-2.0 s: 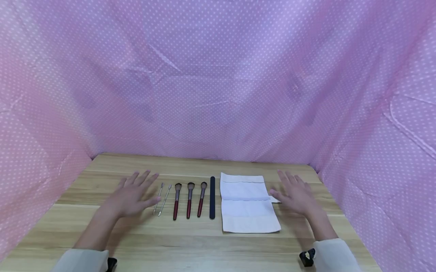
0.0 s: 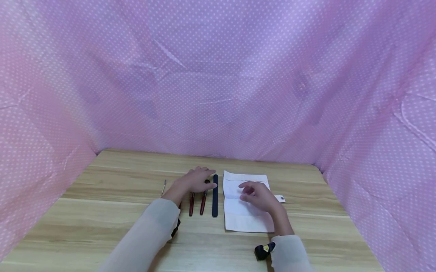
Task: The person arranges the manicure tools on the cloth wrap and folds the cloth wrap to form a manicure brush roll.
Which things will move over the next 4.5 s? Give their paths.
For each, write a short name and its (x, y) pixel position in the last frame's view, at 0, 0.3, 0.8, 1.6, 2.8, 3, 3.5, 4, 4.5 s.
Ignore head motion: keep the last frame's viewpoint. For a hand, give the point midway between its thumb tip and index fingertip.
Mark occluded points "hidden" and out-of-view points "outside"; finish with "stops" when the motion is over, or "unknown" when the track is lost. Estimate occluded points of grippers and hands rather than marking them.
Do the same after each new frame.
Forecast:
black nail file: (215, 196) (215, 196) (215, 196) (215, 195) (219, 183) (222, 176) (226, 172) (228, 176) (228, 182)
left hand: (214, 180) (216, 180) (217, 183) (217, 182) (218, 163) (219, 157) (222, 155) (223, 160) (225, 169)
right hand: (238, 195) (231, 196) stops

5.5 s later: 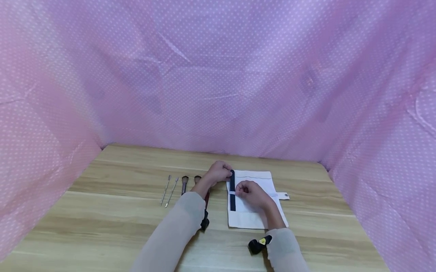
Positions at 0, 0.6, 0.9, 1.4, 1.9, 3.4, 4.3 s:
red-handled makeup brush: (208, 196) (208, 196) (208, 196) (208, 196) (208, 196) (214, 196) (219, 191)
left hand: (231, 174) (230, 179) (229, 181) (231, 178) (227, 172) (216, 184) (222, 185)
right hand: (235, 196) (236, 195) (236, 195) (236, 195) (236, 195) (245, 197) (245, 197)

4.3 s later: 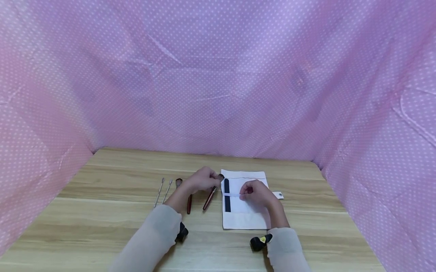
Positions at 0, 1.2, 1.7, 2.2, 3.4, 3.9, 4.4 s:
red-handled makeup brush: (213, 193) (231, 176) (234, 177) (236, 181) (236, 191) (237, 195) (237, 197)
left hand: (216, 187) (228, 167) (233, 170) (235, 172) (237, 179) (236, 181) (236, 185)

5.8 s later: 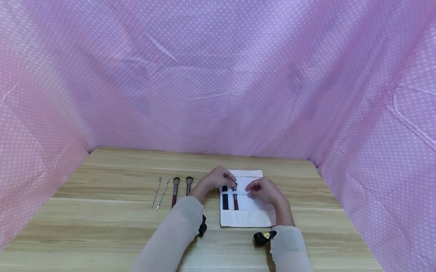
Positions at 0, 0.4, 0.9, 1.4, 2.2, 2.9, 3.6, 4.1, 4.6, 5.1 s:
red-handled makeup brush: (188, 189) (188, 189) (188, 189) (188, 189) (189, 196) (197, 194) (216, 183) (233, 173) (238, 174) (240, 177)
left hand: (234, 185) (234, 184) (224, 174) (201, 177) (192, 191) (197, 194) (217, 184) (232, 173) (237, 174) (238, 175)

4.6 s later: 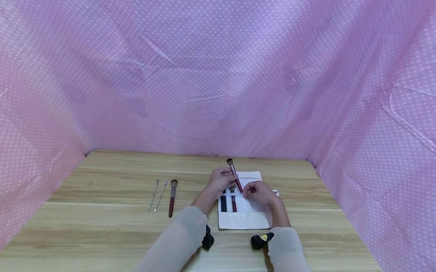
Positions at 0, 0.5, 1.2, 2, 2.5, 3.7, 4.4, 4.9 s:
red-handled makeup brush: (236, 175) (237, 179) (240, 184) (240, 187) (241, 195) (243, 199) stops
left hand: (235, 175) (236, 176) (238, 177) (238, 179) (239, 184) (240, 188) stops
right hand: (245, 197) (244, 197) (244, 196) (244, 196) (244, 196) (244, 195) (252, 186) (253, 197)

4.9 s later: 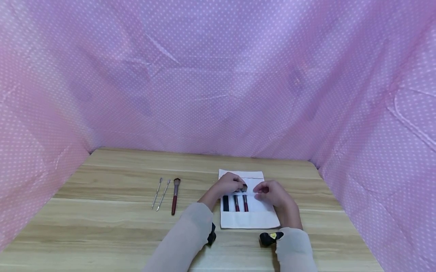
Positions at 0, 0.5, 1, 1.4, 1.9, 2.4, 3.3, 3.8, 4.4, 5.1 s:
red-handled makeup brush: (175, 196) (175, 196) (175, 196) (175, 196) (175, 196) (177, 198) (189, 193) (207, 184) (233, 177) (245, 176)
left hand: (243, 187) (244, 185) (238, 176) (219, 173) (188, 178) (175, 191) (189, 190) (206, 180) (231, 173) (244, 172)

